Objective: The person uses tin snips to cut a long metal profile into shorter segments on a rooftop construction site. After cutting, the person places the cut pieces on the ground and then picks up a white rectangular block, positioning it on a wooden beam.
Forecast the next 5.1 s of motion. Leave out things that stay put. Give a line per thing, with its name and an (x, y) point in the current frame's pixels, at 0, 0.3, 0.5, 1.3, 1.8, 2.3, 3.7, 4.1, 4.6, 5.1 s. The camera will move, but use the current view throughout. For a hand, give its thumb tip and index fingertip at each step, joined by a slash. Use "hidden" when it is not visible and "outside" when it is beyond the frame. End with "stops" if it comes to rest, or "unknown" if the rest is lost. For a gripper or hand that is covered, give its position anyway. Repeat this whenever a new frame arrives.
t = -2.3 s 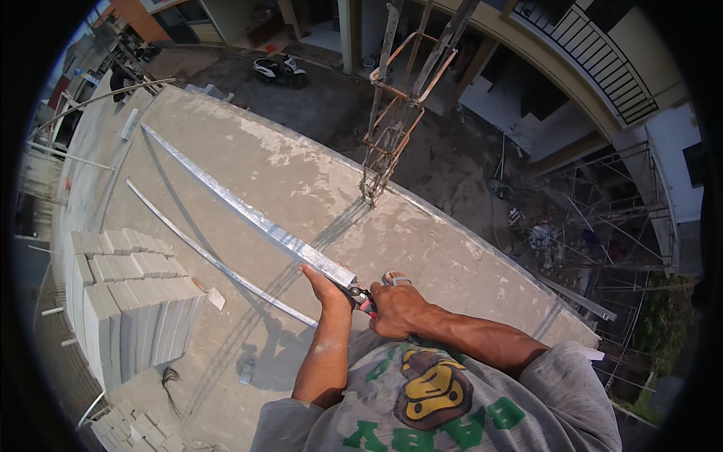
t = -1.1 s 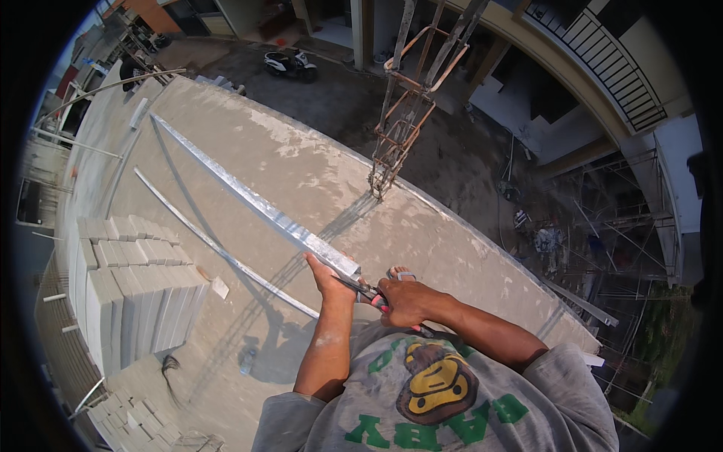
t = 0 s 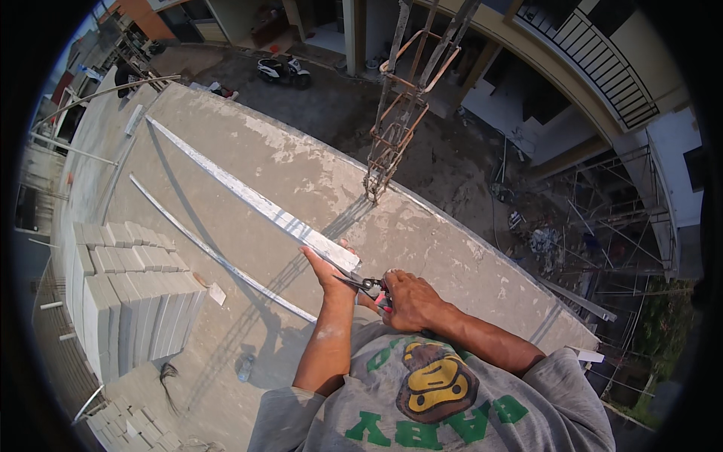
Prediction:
red-handled tin snips: (378, 290) (381, 291) (371, 288) (366, 287) stops

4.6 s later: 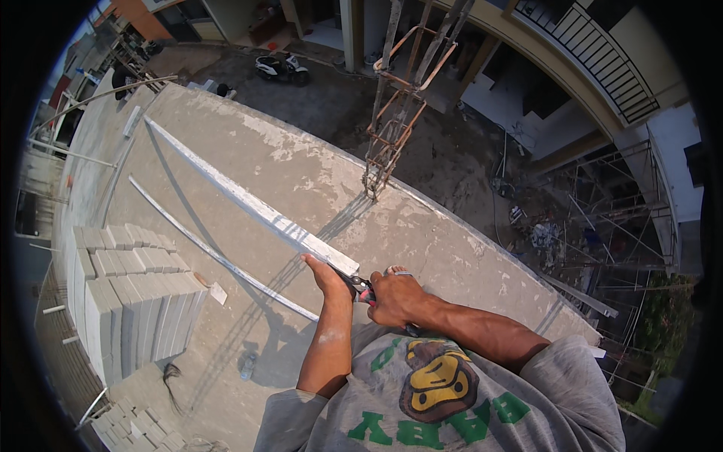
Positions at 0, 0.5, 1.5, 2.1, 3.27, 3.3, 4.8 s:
long silver metal profile: (245, 200) (244, 197) (231, 195) (199, 187) (188, 225) (187, 227) (164, 215)
red-handled tin snips: (364, 288) (363, 286) (394, 289) (402, 255) (327, 268) (327, 270) (386, 254)
left hand: (302, 255)/(322, 248) (302, 253)/(324, 244) (295, 237)/(315, 230) (235, 213)/(254, 196) (227, 264)/(244, 252) (229, 268)/(246, 255) (178, 236)/(200, 220)
right hand: (380, 308)/(383, 287) (381, 306)/(385, 285) (405, 312)/(403, 283) (411, 280)/(402, 243) (354, 273)/(335, 253) (354, 275)/(335, 256) (393, 282)/(387, 260)

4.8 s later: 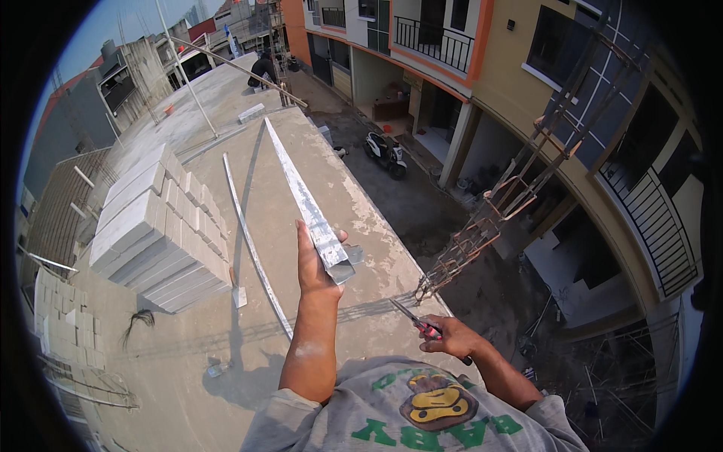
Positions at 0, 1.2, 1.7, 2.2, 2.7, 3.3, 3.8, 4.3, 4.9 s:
long silver metal profile: (303, 200) (292, 180) (288, 188) (280, 199) (283, 203) (277, 213) (278, 236) (285, 246) (289, 246)
red-handled tin snips: (426, 328) (415, 342) (419, 326) (368, 287) (375, 294) (348, 295) (346, 319) (353, 330) (361, 333)
left hand: (305, 220)/(323, 223) (270, 188)/(287, 185) (268, 203)/(287, 200) (272, 223)/(289, 222) (279, 232)/(300, 231) (274, 263)/(299, 252) (282, 299)/(310, 285) (295, 309)/(315, 299) (300, 316)/(324, 308)
right hand: (421, 349)/(423, 334) (413, 362)/(416, 344) (410, 344)/(422, 329) (367, 308)/(376, 271) (379, 313)/(384, 276) (358, 315)/(355, 275) (365, 330)/(348, 301) (373, 339)/(354, 311) (378, 340)/(360, 321)

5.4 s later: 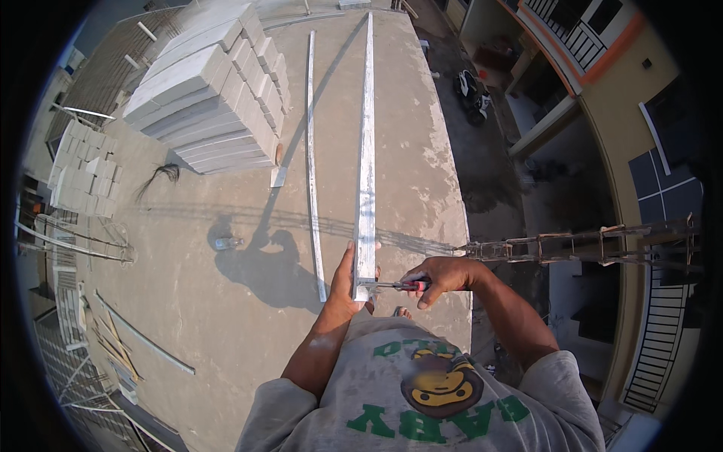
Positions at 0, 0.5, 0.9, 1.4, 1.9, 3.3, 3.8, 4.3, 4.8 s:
long silver metal profile: (367, 160) (403, 144) (441, 128) (427, 129) (411, 131) (402, 134) (410, 121) (438, 120) (435, 123)
red-handled tin snips: (411, 286) (476, 292) (470, 310) (499, 281) (480, 257) (457, 264) (471, 277) (462, 298) (461, 302)
left hand: (349, 243)/(375, 245) (387, 200)/(409, 209) (415, 150)/(445, 166) (404, 155)/(428, 168) (392, 177)/(413, 180) (384, 192)/(409, 199) (385, 150)/(422, 165) (442, 158)/(443, 158) (432, 167)/(432, 161)
right hand: (422, 311)/(406, 292) (466, 316)/(474, 291) (458, 330)/(469, 312) (492, 299)/(520, 269) (495, 269)/(506, 237) (468, 280)/(475, 244) (461, 295)/(484, 263) (449, 317)/(469, 299) (446, 321)/(466, 306)

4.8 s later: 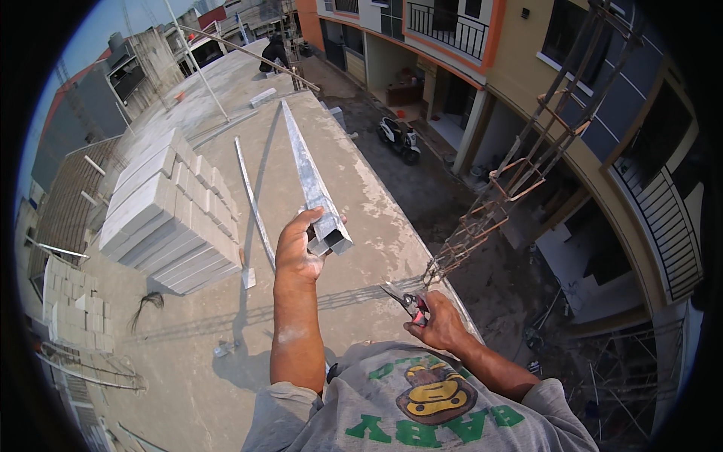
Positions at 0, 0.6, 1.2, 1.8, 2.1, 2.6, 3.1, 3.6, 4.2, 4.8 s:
long silver metal profile: (308, 177) (307, 191) (303, 192) (307, 188) (314, 190) (318, 187) (317, 189) (311, 200) (309, 204) (312, 195)
red-handled tin snips: (413, 306) (407, 258) (388, 262) (385, 273) (386, 279) (376, 285) (364, 281) (369, 279) (369, 287) (354, 295)
left hand: (316, 208)/(323, 205) (316, 233)/(321, 224) (316, 240)/(321, 232) (319, 246)/(328, 248) (320, 247)/(327, 251) (314, 252)/(319, 256) (308, 251)/(316, 253) (312, 257)/(321, 261) (315, 269)/(321, 270) (309, 273)/(316, 276)
right hand: (409, 327)/(421, 307) (424, 272)/(418, 237) (413, 274)/(396, 242) (407, 287)/(396, 255) (405, 294)/(401, 266) (393, 299)/(388, 273) (379, 288)/(378, 266) (390, 284)/(377, 262) (389, 292)/(380, 279) (375, 303)/(370, 293)

